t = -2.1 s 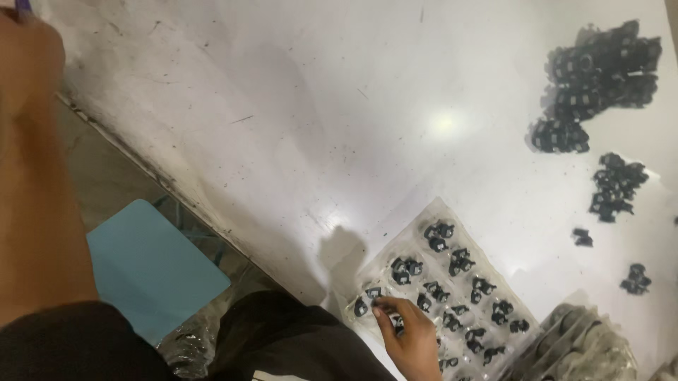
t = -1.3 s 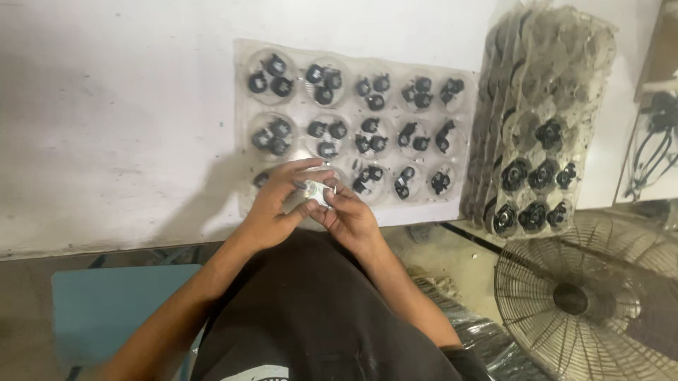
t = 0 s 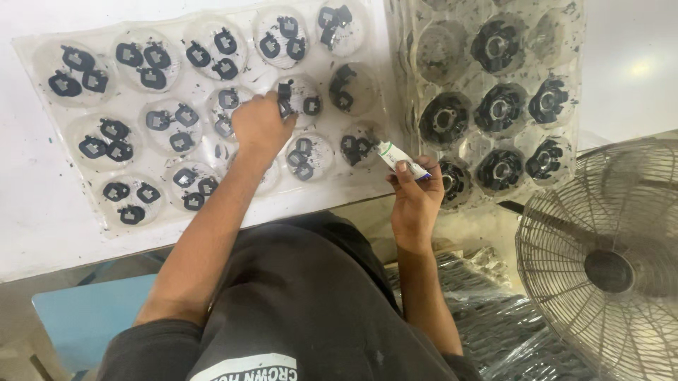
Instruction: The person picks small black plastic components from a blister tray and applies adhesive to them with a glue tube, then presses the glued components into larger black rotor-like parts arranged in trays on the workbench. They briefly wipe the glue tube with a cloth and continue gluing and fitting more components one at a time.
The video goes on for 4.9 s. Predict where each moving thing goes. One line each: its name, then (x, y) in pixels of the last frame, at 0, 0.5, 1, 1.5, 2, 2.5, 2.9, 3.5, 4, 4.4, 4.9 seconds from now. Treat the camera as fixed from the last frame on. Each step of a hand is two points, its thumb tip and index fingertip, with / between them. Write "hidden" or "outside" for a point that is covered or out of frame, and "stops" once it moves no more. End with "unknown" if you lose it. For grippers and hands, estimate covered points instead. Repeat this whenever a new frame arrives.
blue and white glue tube: (400, 161) (415, 174) (418, 226) (406, 228) (408, 227) (412, 225) (428, 220) (413, 215) (441, 196) (442, 193) (456, 185)
small black plastic component: hidden (312, 134) (321, 177) (325, 180) (328, 178) (326, 171) (341, 183) (339, 183) (291, 125) (297, 114) (304, 112)
left hand: (293, 116)/(275, 106) (309, 155)/(294, 121) (325, 190)/(318, 144) (320, 202)/(323, 151) (330, 201)/(330, 149) (332, 195)/(329, 140) (343, 200)/(345, 152) (333, 199)/(354, 163) (297, 143)/(286, 111) (308, 124)/(285, 119) (279, 77)/(292, 84)
right hand: (404, 166)/(417, 159) (421, 192)/(442, 180) (418, 226)/(456, 246) (424, 240)/(435, 252) (421, 240)/(437, 251) (427, 229)/(439, 246) (429, 223)/(459, 246) (423, 221)/(432, 237) (446, 206)/(477, 217) (442, 201)/(475, 209) (453, 196)/(487, 203)

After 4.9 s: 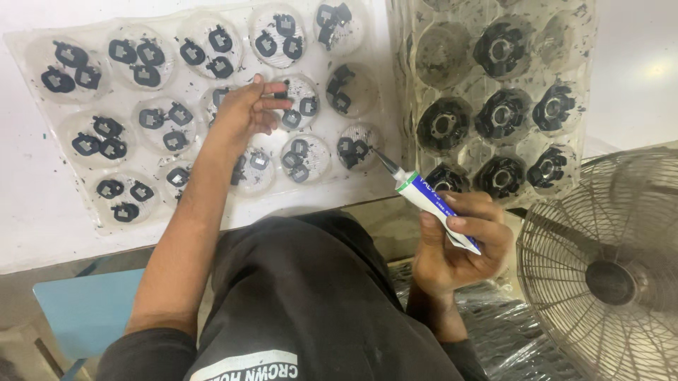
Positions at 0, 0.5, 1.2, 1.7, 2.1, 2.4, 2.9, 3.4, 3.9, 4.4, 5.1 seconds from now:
blue and white glue tube: (428, 199) (420, 198) (401, 227) (386, 229) (383, 228) (382, 231) (399, 226) (392, 217) (405, 196) (423, 192) (368, 161)
small black plastic component: (282, 91) (289, 111) (311, 172) (303, 175) (298, 174) (298, 173) (320, 189) (316, 183) (289, 127) (281, 85) (269, 90)
left hand: (265, 80)/(279, 86) (278, 91)/(292, 80) (320, 183)/(312, 142) (310, 194)/(307, 147) (309, 195)/(304, 148) (310, 196)/(304, 146) (317, 205)/(329, 164) (309, 196)/(331, 165) (292, 147)/(289, 110) (283, 98)/(283, 78) (269, 166)/(256, 154)
right hand: (425, 211)/(458, 219) (417, 209)/(447, 216) (404, 228)/(441, 247) (404, 240)/(415, 253) (398, 244)/(409, 255) (397, 247)/(404, 256) (405, 236)/(429, 249) (400, 232)/(416, 241) (409, 204)/(433, 214) (427, 199)/(461, 210) (372, 170)/(396, 170)

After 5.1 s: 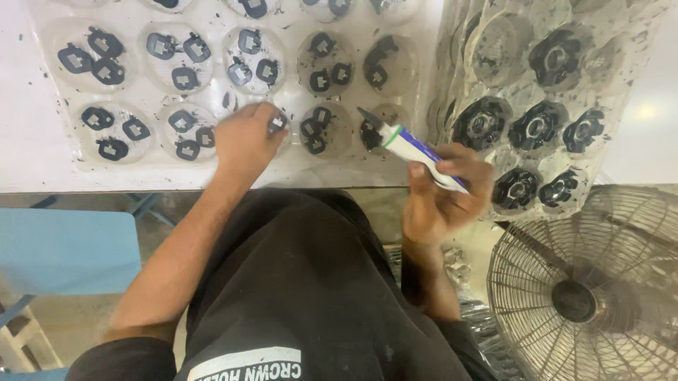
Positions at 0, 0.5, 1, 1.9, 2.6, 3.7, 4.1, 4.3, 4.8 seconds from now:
blue and white glue tube: (415, 152) (385, 139) (420, 209) (410, 217) (419, 215) (433, 195) (428, 189) (420, 183) (414, 186)
small black plastic component: (276, 124) (264, 133) (320, 174) (321, 170) (348, 181) (261, 126) (277, 139) stops
small black plastic component: (245, 135) (245, 135) (245, 135) (245, 135) (245, 135) hidden hidden (250, 137) (267, 143)
left hand: (285, 131)/(274, 116) (291, 145)/(257, 91) (328, 173)/(322, 120) (328, 182)/(323, 125) (338, 193)/(353, 148) (266, 137)/(260, 111) (265, 152)/(255, 131) (254, 141)/(244, 131) (273, 167)/(261, 120)
right hand: (417, 163)/(443, 169) (387, 155)/(412, 144) (415, 211)/(455, 234) (415, 217)/(441, 245) (423, 214)/(450, 239) (429, 203)/(464, 218) (423, 195)/(458, 210) (418, 192)/(452, 202) (417, 200)/(456, 199)

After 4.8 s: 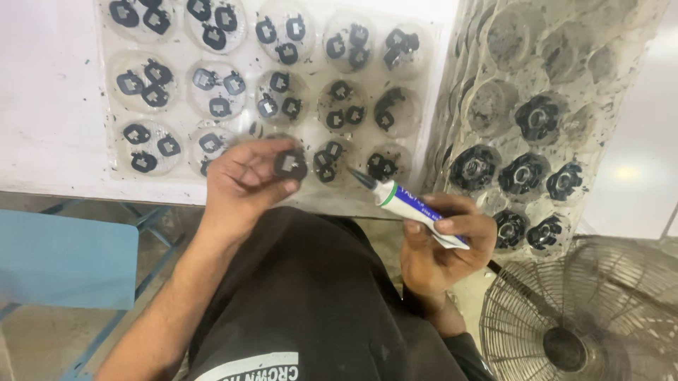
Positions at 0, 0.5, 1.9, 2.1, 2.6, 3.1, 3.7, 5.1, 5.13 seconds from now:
blue and white glue tube: (413, 210) (404, 236) (414, 232) (407, 229) (402, 225) (424, 203) (424, 197) (411, 229) (409, 229)
small black plastic component: (290, 165) (318, 181) (342, 191) (342, 192) (334, 190) (264, 168) (270, 170) stops
small black plastic component: (270, 145) (270, 145) (270, 145) (270, 145) (270, 145) (270, 145) (274, 147) (330, 174) (330, 173)
left hand: (291, 186)/(286, 146) (315, 199)/(314, 153) (336, 212)/(345, 170) (333, 211)/(345, 172) (317, 201)/(336, 170) (272, 178)/(253, 164) (259, 159)/(282, 144) (330, 184)/(331, 140) (329, 185)/(331, 140)
right hand: (415, 221)/(448, 223) (398, 238)/(434, 258) (411, 232)/(435, 256) (409, 229)/(428, 251) (403, 232)/(425, 244) (421, 211)/(453, 223) (424, 207)/(454, 219) (405, 230)/(437, 252) (403, 229)/(434, 252)

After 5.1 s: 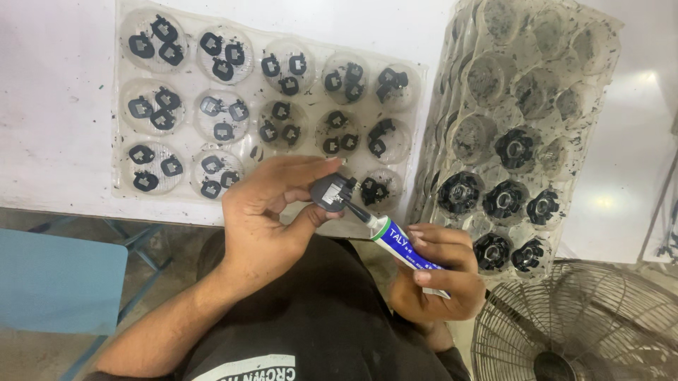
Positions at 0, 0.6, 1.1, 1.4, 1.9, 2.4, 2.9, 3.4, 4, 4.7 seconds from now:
blue and white glue tube: (400, 246) (398, 245) (395, 240) (412, 243) (398, 239) (407, 233) (429, 237) (436, 240) (263, 206) outside
small black plastic component: (332, 193) (330, 190) (325, 184) (342, 200) (338, 201) (316, 182) (279, 169) (275, 167) (275, 167) hidden
left hand: (329, 204)/(332, 164) (328, 211)/(335, 164) (330, 210)/(330, 160) (338, 219)/(348, 182) (327, 217)/(345, 187) (310, 194)/(315, 163) (268, 175)/(279, 165) (262, 173)/(271, 155) outside outside
right hand: (395, 246)/(424, 266) (400, 256)/(420, 266) (392, 243)/(420, 259) (405, 242)/(437, 264) (395, 238)/(421, 257) (404, 238)/(435, 253) (427, 243)/(456, 257) (431, 247)/(463, 261) (258, 213)/(287, 228) outside

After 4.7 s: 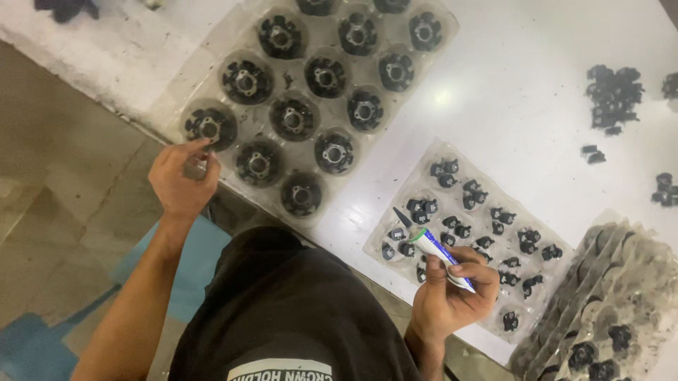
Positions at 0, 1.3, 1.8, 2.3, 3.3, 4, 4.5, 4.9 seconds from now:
blue and white glue tube: (435, 251) (278, 143) (280, 173) (193, 156) (103, 102) (129, 118) (138, 130) (135, 138)
dark blue cloth: hidden hidden hidden hidden (69, 62) (42, 85) (56, 92) (36, 87)
right hand: (433, 257)/(458, 270) (276, 150)/(289, 150) (279, 178)/(291, 187) (193, 161)/(205, 167) (102, 104)/(108, 93) (146, 116)/(147, 113) (151, 125)/(146, 123) (153, 142)/(151, 133)

